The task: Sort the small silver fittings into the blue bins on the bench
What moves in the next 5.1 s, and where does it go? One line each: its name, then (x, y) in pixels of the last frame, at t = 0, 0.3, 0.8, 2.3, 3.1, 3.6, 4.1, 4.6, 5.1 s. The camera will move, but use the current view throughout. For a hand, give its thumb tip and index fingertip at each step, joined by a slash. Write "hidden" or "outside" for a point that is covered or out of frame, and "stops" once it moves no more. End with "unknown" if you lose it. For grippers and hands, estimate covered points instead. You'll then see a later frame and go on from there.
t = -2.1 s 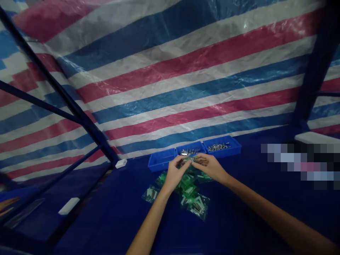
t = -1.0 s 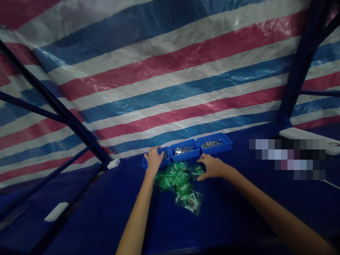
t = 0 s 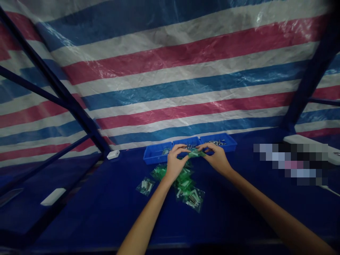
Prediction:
small green bag of fittings: (194, 153) (167, 143) (165, 152) hidden hidden hidden hidden hidden hidden
small green bag of fittings: hidden hidden hidden (184, 151) (179, 148) (161, 150) (161, 154) stops
small green bag of fittings: hidden hidden hidden hidden hidden hidden hidden (185, 169) (188, 152)
left hand: (191, 153)/(190, 152) (166, 144)/(165, 145) (162, 151)/(162, 150) (185, 151)/(187, 156) (177, 147)/(177, 150) (160, 151)/(157, 144) (162, 151)/(161, 149) (171, 146)/(173, 151) (181, 148)/(186, 157)
right hand: (199, 152)/(198, 150) (197, 153)/(195, 148) (194, 168)/(187, 162) (195, 157)/(191, 147) (194, 158)/(191, 149) (191, 165)/(189, 162) (193, 176)/(186, 169) (190, 171)/(189, 167) (197, 154)/(194, 151)

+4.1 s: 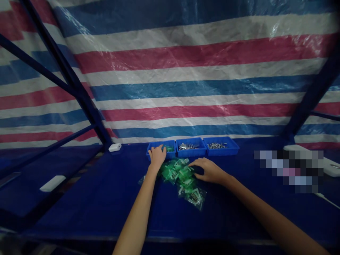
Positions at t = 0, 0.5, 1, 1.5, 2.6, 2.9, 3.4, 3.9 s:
small green bag of fittings: hidden (189, 167) (195, 151) (197, 151) (163, 143) (169, 147) stops
left hand: (165, 148)/(164, 146) (176, 144)/(177, 148) (187, 145)/(191, 156) (192, 151)/(191, 145) (163, 146)/(160, 137) (166, 145)/(166, 142) (167, 148)/(166, 145) (169, 142)/(171, 141)
right hand: (196, 174)/(188, 167) (193, 169)/(192, 166) (202, 153)/(199, 150) (205, 151)/(200, 144) (197, 161)/(193, 156) (197, 161)/(193, 157) (196, 163)/(192, 160) (194, 187)/(184, 171)

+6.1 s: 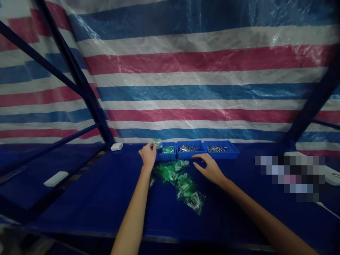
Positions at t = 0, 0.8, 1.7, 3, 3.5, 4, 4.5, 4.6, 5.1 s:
small green bag of fittings: (182, 164) (182, 164) (189, 158) (157, 149) (158, 150) (158, 152) (158, 152) (158, 152) hidden
small green bag of fittings: hidden hidden hidden (184, 180) (183, 179) (195, 162) (194, 157) (195, 156) (156, 146)
left hand: (157, 144)/(156, 144) (155, 149)/(155, 146) (175, 147)/(175, 147) (156, 147)/(155, 144) (159, 148)/(159, 145) (192, 157)/(191, 151) (194, 159)/(193, 156) (192, 157)/(191, 155) (156, 146)/(154, 143)
right hand: (196, 163)/(193, 158) (192, 171)/(185, 169) (194, 160)/(195, 155) (189, 178)/(186, 173) (189, 182)/(183, 178) (196, 157)/(194, 157) (198, 158)/(198, 157) (198, 158)/(197, 155) (196, 159)/(193, 156)

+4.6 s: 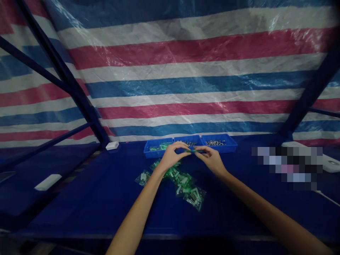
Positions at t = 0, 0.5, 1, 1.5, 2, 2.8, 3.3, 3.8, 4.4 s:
small green bag of fittings: (192, 151) (153, 143) (153, 146) (153, 149) (153, 149) hidden hidden hidden hidden
small green bag of fittings: hidden hidden hidden (188, 161) (190, 151) (150, 142) (152, 145) (153, 148) (153, 148)
small green bag of fittings: hidden hidden hidden hidden hidden hidden hidden (184, 179) (190, 153)
left hand: (190, 152)/(188, 150) (152, 143)/(150, 139) (157, 144)/(156, 146) (191, 156)/(190, 156) (192, 154)/(191, 150) (150, 141)/(148, 141) (172, 148)/(170, 152) (182, 163)/(180, 154) (188, 153)/(186, 152)
right hand: (196, 152)/(195, 150) (194, 154)/(191, 151) (188, 171)/(181, 169) (192, 159)/(189, 158) (192, 156)/(192, 153) (193, 160)/(190, 159) (188, 173)/(182, 171) (189, 189)/(183, 173) (192, 159)/(192, 153)

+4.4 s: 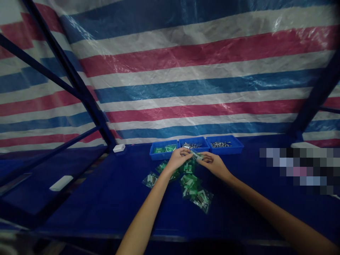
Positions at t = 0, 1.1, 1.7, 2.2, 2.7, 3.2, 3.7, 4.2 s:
small green bag of fittings: (195, 155) (158, 148) (159, 149) (159, 150) (159, 150) hidden hidden hidden
small green bag of fittings: (189, 167) (189, 167) (189, 167) (196, 164) (198, 154) (187, 145) (170, 144) (171, 145)
small green bag of fittings: hidden hidden hidden (188, 181) (188, 181) (188, 181) (188, 181) (191, 175)
left hand: (194, 155)/(192, 154) (157, 147)/(155, 142) (170, 143)/(170, 145) (198, 156)/(199, 156) (199, 154)/(198, 150) (185, 144)/(184, 143) (168, 141)/(168, 140) (169, 141)/(170, 140)
right hand: (198, 160)/(197, 155) (196, 167)/(193, 160) (197, 174)/(192, 176) (200, 161)/(196, 161) (200, 158)/(200, 154) (201, 156)/(201, 148) (191, 175)/(186, 168) (190, 179)/(186, 172)

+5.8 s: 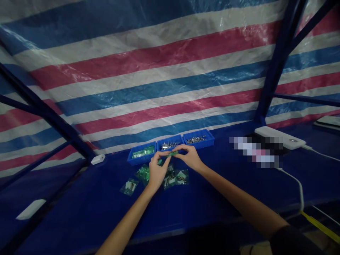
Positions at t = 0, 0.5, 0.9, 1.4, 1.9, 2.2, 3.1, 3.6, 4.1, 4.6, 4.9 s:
small green bag of fittings: (171, 154) (146, 140) (149, 148) (148, 150) (148, 150) (148, 150) (148, 150) hidden hidden hidden hidden
small green bag of fittings: (182, 177) (182, 177) (182, 177) (180, 173) (177, 157) (171, 157) (168, 158) (147, 148) stops
clear greenish bag of silver fittings: (129, 186) (129, 186) (129, 186) (131, 187) (148, 190) (160, 193) stops
left hand: (171, 157)/(169, 157) (147, 138)/(148, 137) (150, 143)/(151, 142) (143, 164)/(143, 160) (165, 183)/(160, 166) (168, 167)/(163, 154) (169, 162)/(166, 161) (145, 145)/(146, 144) (148, 146)/(148, 146) (150, 146)/(151, 143) (167, 159)/(168, 155)
right hand: (173, 154)/(172, 152) (170, 156)/(169, 153) (169, 164)/(171, 164) (182, 185)/(178, 166) (175, 165)/(176, 154) (171, 162)/(173, 155) (172, 156)/(172, 157) (173, 153)/(173, 147) (175, 150)/(174, 147) (171, 169)/(168, 162) (173, 169)/(170, 158)

